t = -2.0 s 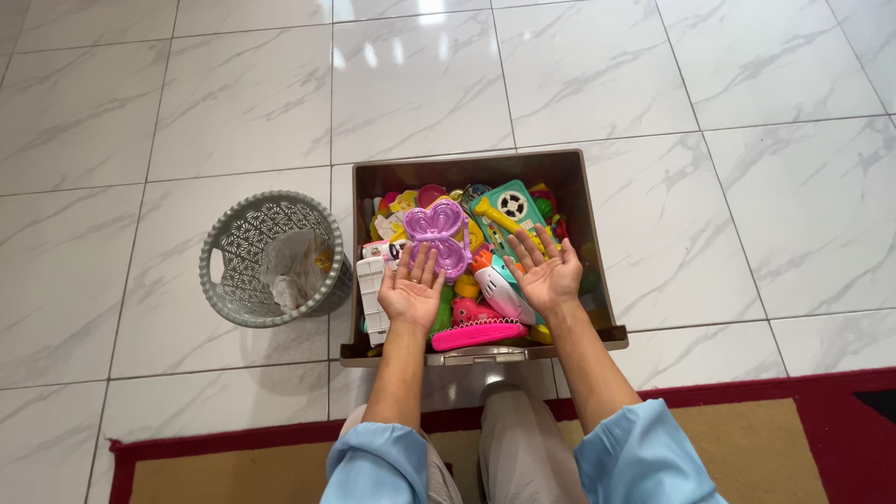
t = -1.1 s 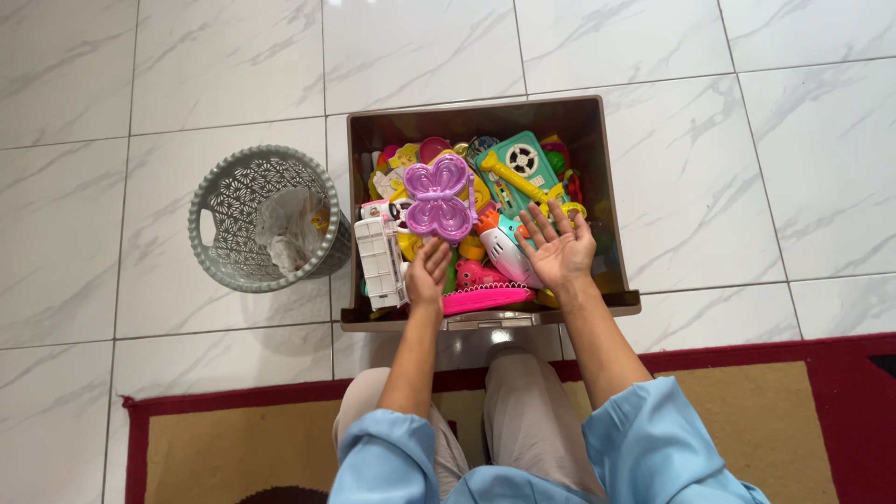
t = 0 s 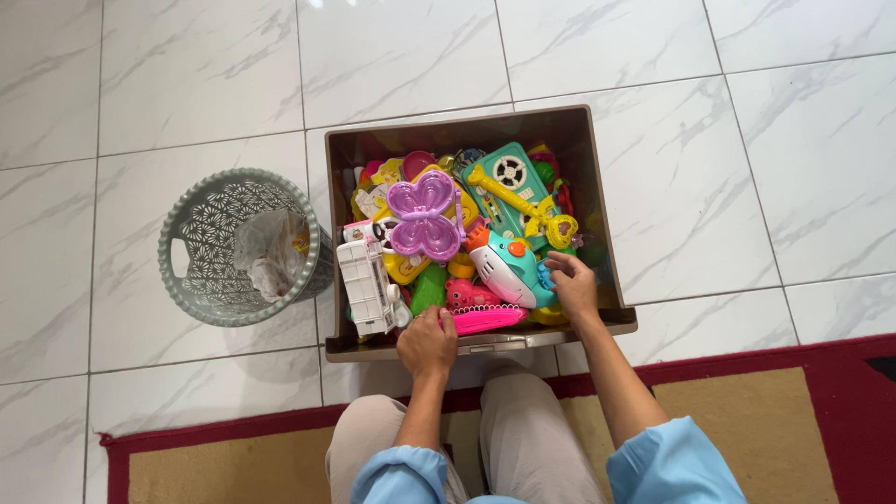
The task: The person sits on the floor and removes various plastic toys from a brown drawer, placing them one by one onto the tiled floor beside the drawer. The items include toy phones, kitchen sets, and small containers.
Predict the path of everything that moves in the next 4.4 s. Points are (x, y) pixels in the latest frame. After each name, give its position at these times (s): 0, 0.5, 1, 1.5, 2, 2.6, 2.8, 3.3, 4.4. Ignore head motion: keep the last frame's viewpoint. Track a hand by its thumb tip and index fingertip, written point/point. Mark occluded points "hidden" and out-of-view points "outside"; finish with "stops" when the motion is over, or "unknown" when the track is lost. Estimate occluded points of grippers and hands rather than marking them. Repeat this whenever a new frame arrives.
teal and orange toy whale: (508, 267) (508, 267) (508, 267) (508, 267) (508, 267) (508, 267) (508, 267) (509, 270) (668, 118)
right hand: (554, 272)/(549, 254) (549, 292)/(542, 269) (563, 285)/(586, 266) (564, 284)/(580, 274) (567, 278)/(583, 276) (561, 285)/(582, 279) (563, 281)/(582, 278) (552, 286)/(554, 290) (677, 175)/(694, 176)

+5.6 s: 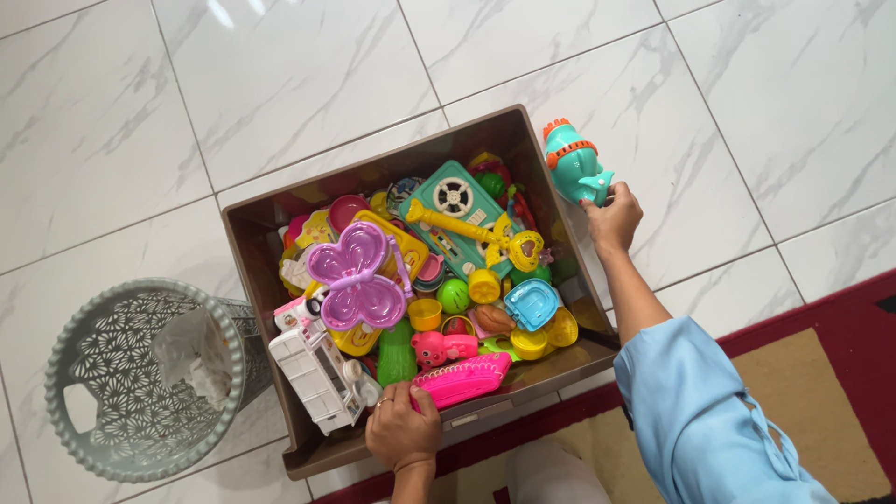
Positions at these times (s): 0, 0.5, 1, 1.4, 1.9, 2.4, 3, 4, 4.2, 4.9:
yellow toy wand: (476, 232) (476, 232) (476, 232) (476, 232) (476, 232) (498, 228) (486, 235) (503, 204) (498, 194) (604, 110)
right hand: (583, 201)/(604, 198) (579, 205)/(605, 195) (581, 213)/(605, 203) (593, 202)/(630, 174) (421, 214)/(412, 191) (421, 218)/(407, 207) (435, 221)/(420, 200) (492, 161)/(503, 144) (517, 136)/(525, 130) (654, 162)/(634, 171)

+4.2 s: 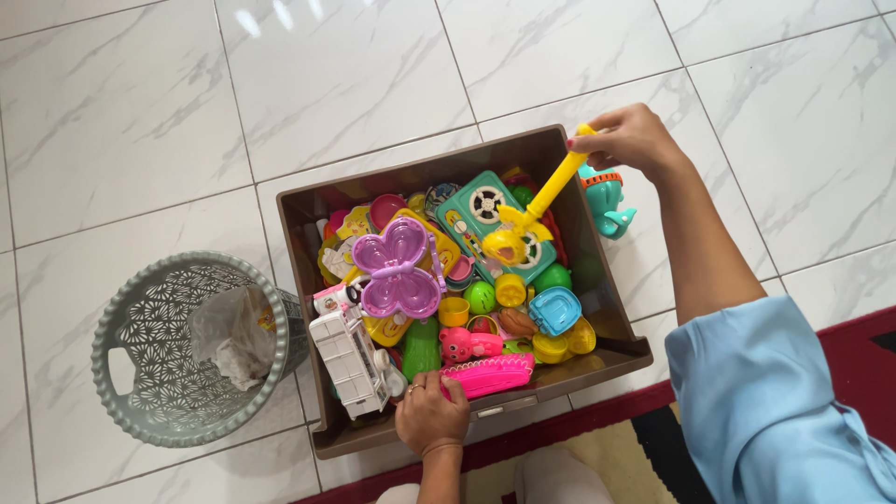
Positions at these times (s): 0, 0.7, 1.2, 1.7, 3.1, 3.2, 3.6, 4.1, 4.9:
yellow toy wand: (540, 200) (637, 134) (651, 188) stops
purple butterfly container: (396, 267) (396, 267) (396, 267) (396, 267) (396, 267) (396, 267) (396, 267) (399, 261) (427, 238)
right hand: (573, 144)/(579, 140) (687, 185)/(665, 191) (686, 227)/(667, 232) (681, 222)/(661, 224) (657, 191)/(679, 172) (594, 196)/(608, 177) (431, 284)/(454, 260) (430, 284)/(454, 261) (455, 255)/(480, 236)

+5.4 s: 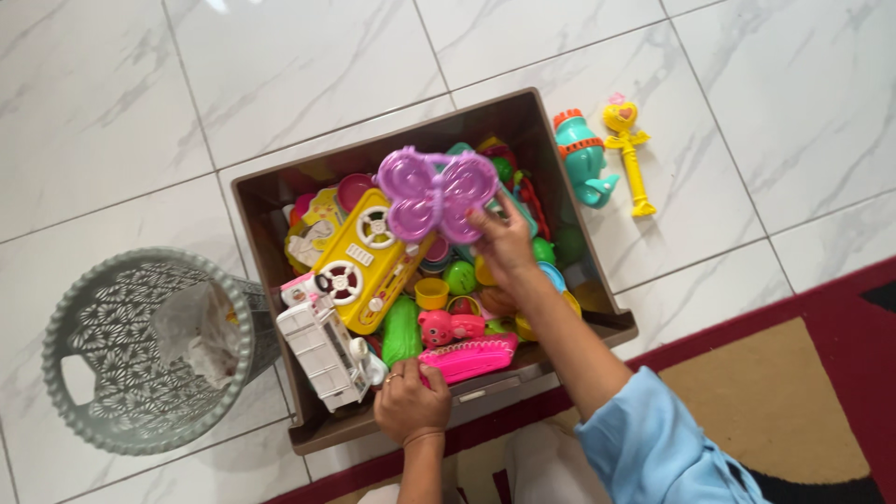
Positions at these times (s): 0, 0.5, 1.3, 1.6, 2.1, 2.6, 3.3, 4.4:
purple butterfly container: (437, 193) (699, 93) (717, 143) (711, 143) (709, 140) (708, 138) (688, 140) (688, 140)
teal toy stove: (493, 200) (493, 200) (493, 200) (493, 200) (493, 200) (493, 200) (493, 200) (477, 192)
left hand: (421, 365)/(416, 361) (416, 366)/(413, 366) (423, 361)/(423, 358) (425, 363)/(426, 359) (425, 361)/(423, 356) (423, 361)/(424, 356) (427, 356)/(426, 355) (433, 349)/(428, 349)
right hand: (472, 215)/(487, 184) (720, 125)/(726, 106) (713, 161)/(739, 182) (707, 163)/(735, 179) (706, 164)/(723, 180) (695, 171)/(710, 176) (699, 102)/(742, 87) (481, 201)/(498, 150)

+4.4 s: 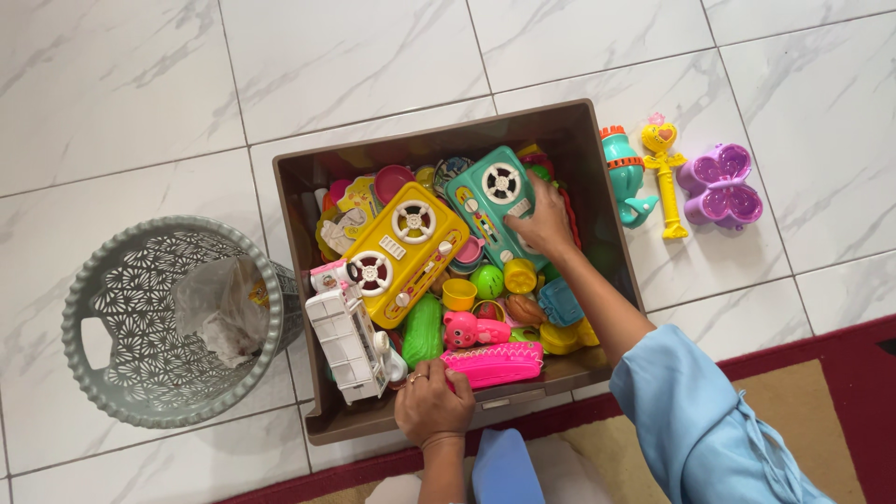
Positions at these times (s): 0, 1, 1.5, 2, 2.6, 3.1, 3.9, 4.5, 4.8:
teal toy stove: (504, 209) (510, 210) (518, 211) (579, 169) (746, 214) (703, 285) (670, 284) stops
right hand: (508, 219)/(532, 169) (523, 229)/(546, 192) (540, 221)/(538, 193) (612, 194)/(609, 168) (758, 254)/(748, 234) (706, 311)/(703, 302) (667, 306)/(663, 309) (669, 309)/(670, 319) (666, 310)/(668, 318)

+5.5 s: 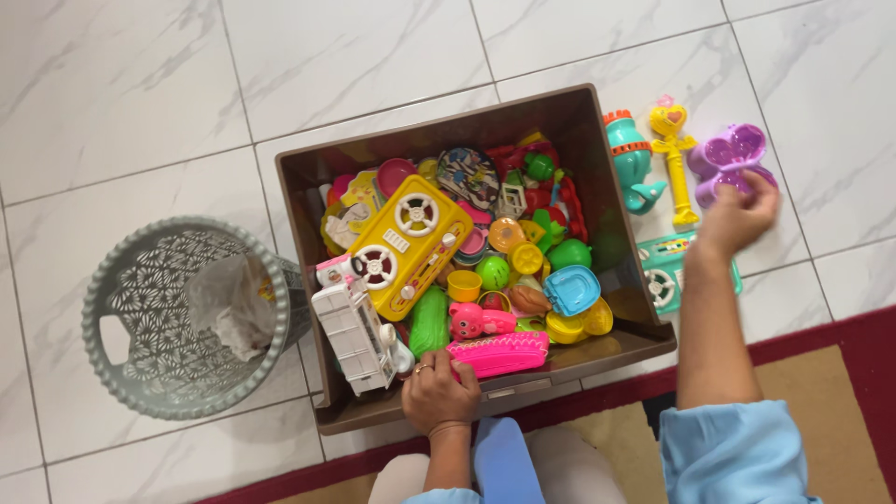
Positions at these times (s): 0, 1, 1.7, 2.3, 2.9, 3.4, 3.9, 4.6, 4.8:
yellow toy stove: (406, 248) (402, 245) (391, 247) (393, 239) (428, 213) (478, 202) (598, 173) (753, 242) (737, 262)
right hand: (722, 185)/(744, 173) (443, 236)/(461, 198) (423, 245)/(425, 229) (414, 262)/(412, 246) (454, 232)/(452, 212) (502, 222)/(502, 200) (618, 201)/(623, 175) (763, 269)/(765, 250) (748, 285)/(751, 271)

